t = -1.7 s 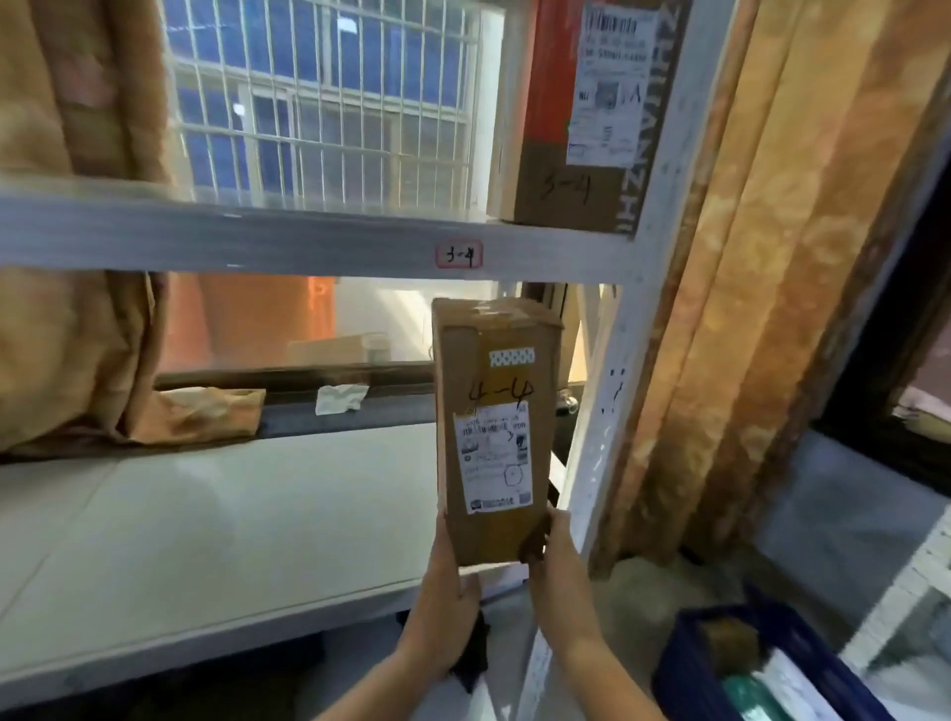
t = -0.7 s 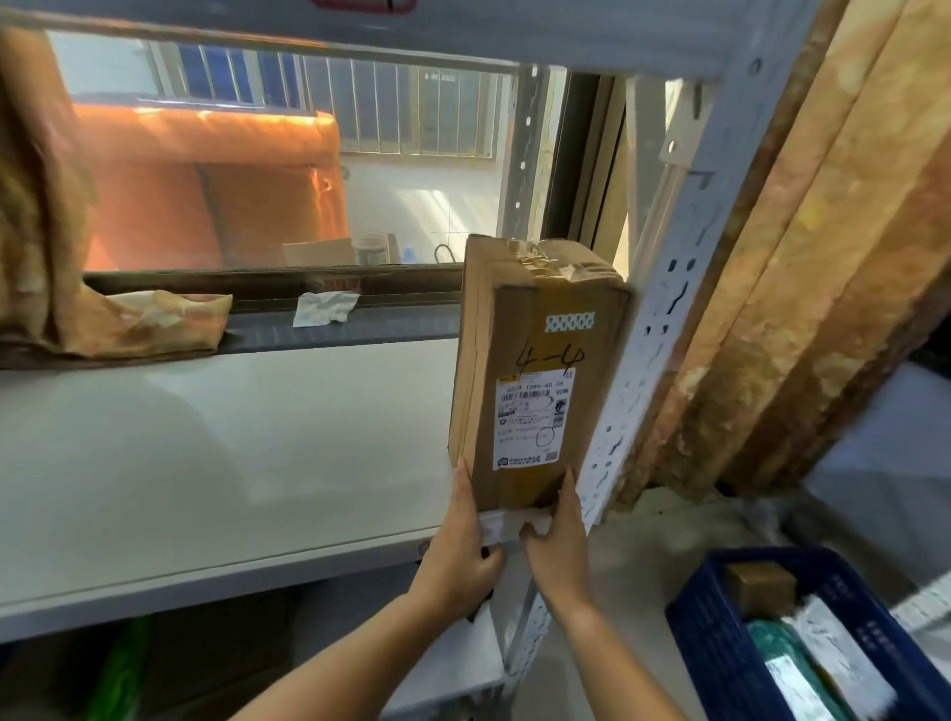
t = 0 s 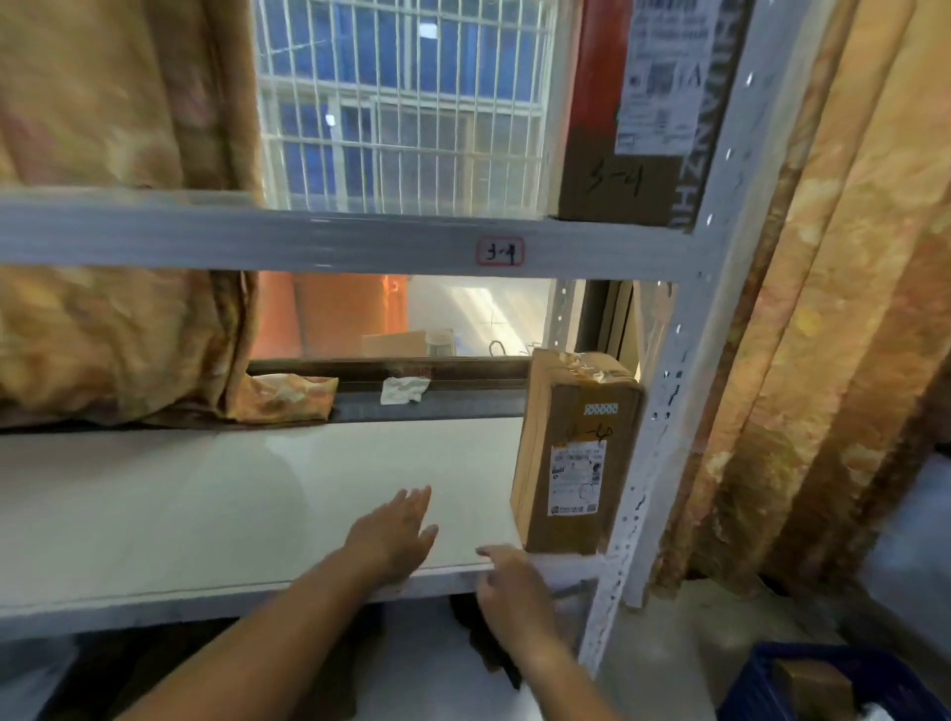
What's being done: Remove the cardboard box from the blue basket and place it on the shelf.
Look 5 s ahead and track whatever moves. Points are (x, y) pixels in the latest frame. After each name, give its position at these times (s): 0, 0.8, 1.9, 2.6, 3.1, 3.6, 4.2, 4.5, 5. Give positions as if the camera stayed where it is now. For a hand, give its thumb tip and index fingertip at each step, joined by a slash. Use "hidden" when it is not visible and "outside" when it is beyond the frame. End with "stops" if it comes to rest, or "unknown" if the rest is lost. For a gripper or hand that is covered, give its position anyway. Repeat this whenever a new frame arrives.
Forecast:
right hand: (485, 565)/(476, 539) outside unknown

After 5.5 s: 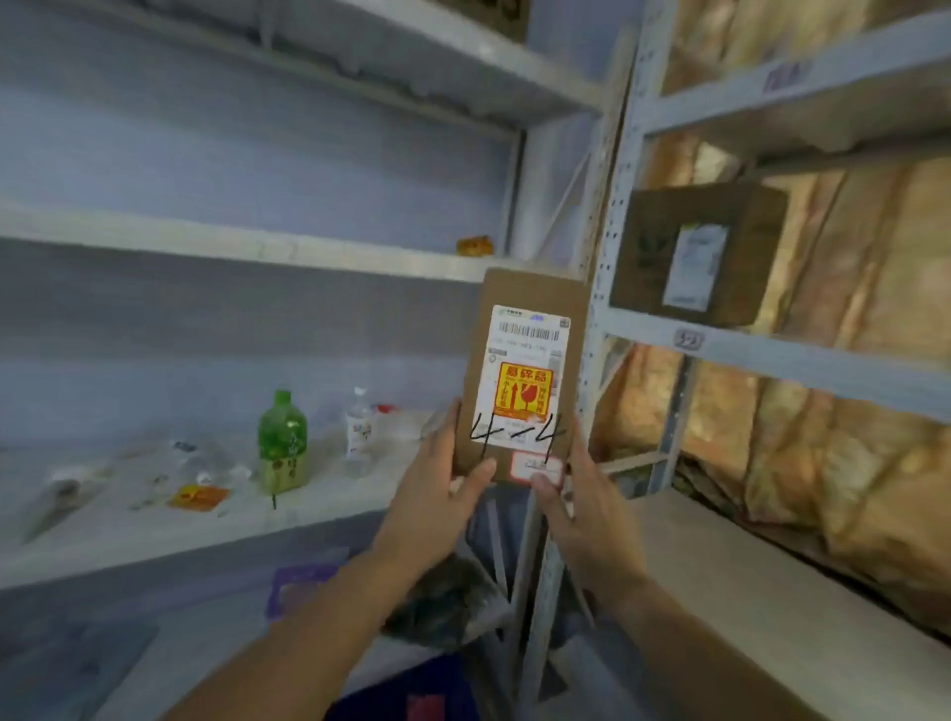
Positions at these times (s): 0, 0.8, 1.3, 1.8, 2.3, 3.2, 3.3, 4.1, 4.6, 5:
left hand: (500, 459)/(476, 392) outside unknown
right hand: (531, 471)/(565, 403) outside unknown

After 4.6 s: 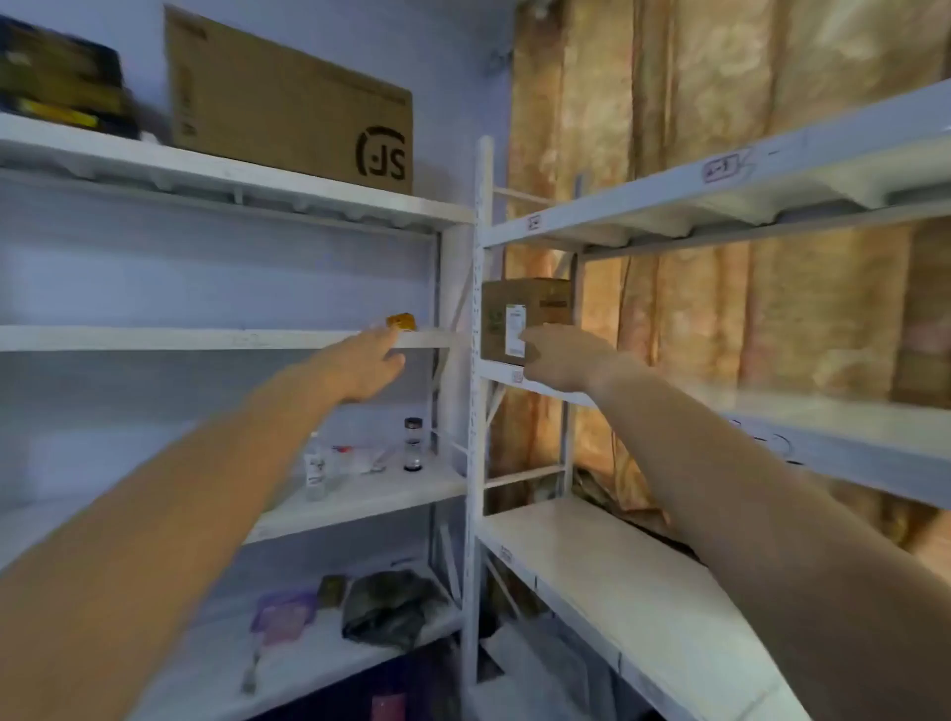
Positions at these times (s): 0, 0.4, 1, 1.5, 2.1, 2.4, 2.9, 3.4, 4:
cardboard box marked 3-3: hidden hidden outside outside outside outside outside outside (297, 640)
left hand: (402, 351)/(398, 325) (247, 424)/(244, 392) (255, 611)/(250, 594) (222, 670)/(210, 665) outside outside outside outside (271, 638)/(275, 649)
right hand: (523, 363)/(520, 333) (377, 431)/(382, 411) (364, 620)/(371, 621) (322, 662)/(325, 669) outside outside outside outside (327, 621)/(325, 606)

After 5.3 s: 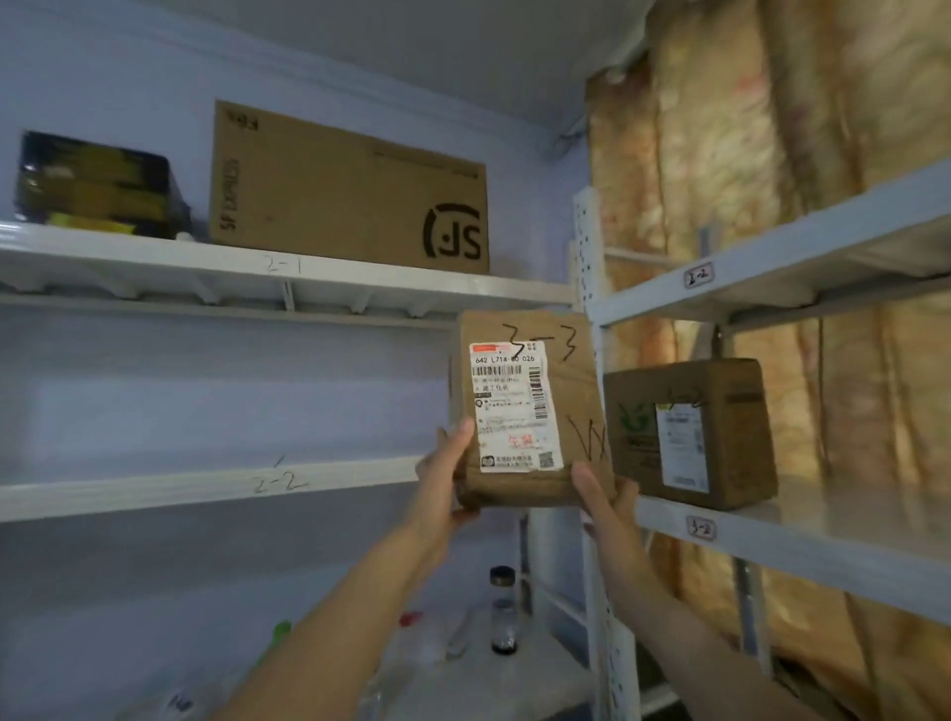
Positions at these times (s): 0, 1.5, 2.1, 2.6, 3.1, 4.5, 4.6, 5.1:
cardboard box marked 3-3: (530, 407) hidden outside outside outside hidden hidden hidden

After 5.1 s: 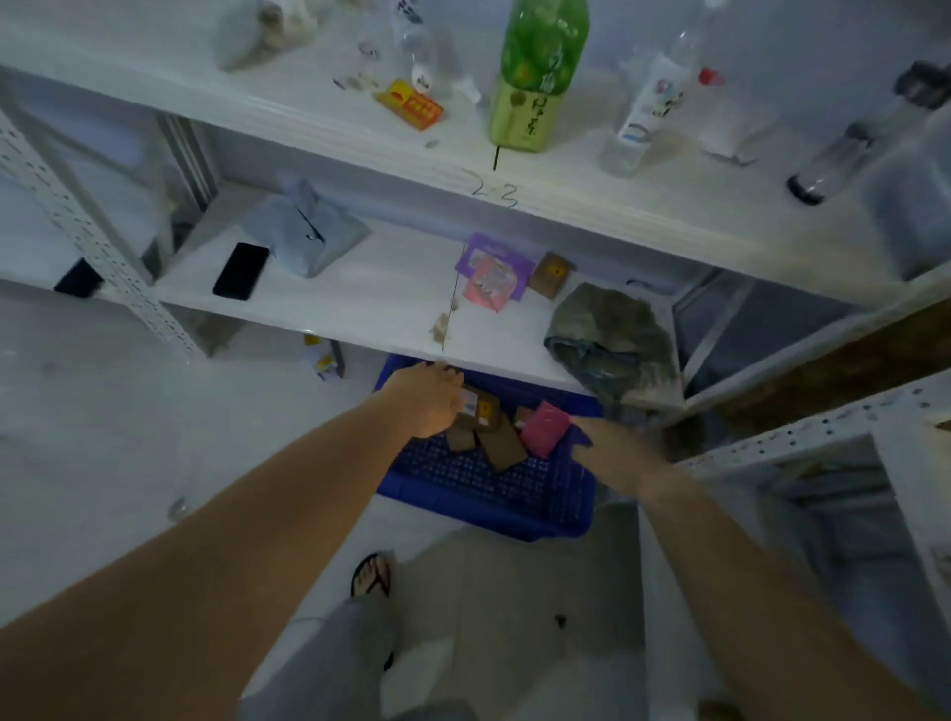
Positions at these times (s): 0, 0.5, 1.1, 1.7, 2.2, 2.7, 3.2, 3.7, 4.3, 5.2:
flat cardboard box labeled 12V4A-5525: (475, 407) (475, 407) (465, 402) (475, 407) (536, 358) (906, 280) hidden hidden hidden hidden
left hand: (462, 392)/(458, 366) (429, 431)/(425, 417) (436, 411)/(432, 405) (447, 411)/(448, 403) (495, 354)/(490, 322) (783, 255)/(803, 191) unknown
right hand: (568, 444)/(559, 421) (468, 457)/(468, 447) (453, 401)/(445, 417) (457, 420)/(456, 423) (572, 387)/(565, 391) outside/(940, 374) unknown

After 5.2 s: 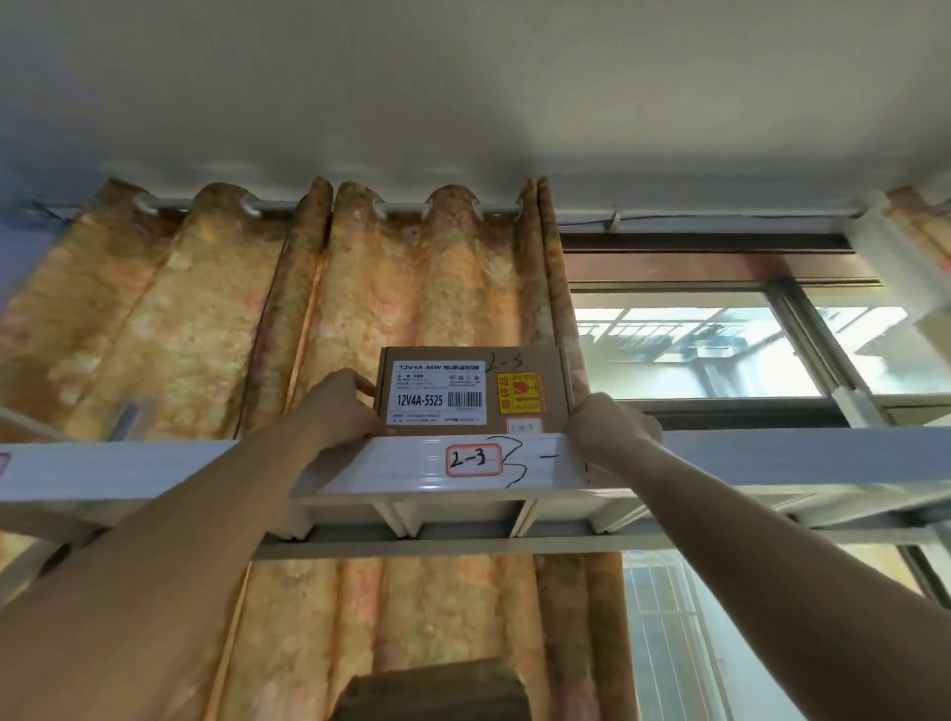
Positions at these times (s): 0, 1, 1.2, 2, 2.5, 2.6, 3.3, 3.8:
left hand: (401, 436)/(374, 401) (347, 472)/(337, 414) (158, 615)/(169, 521) unknown
right hand: (584, 410)/(576, 413) (547, 433)/(563, 386) (367, 595)/(350, 510) unknown

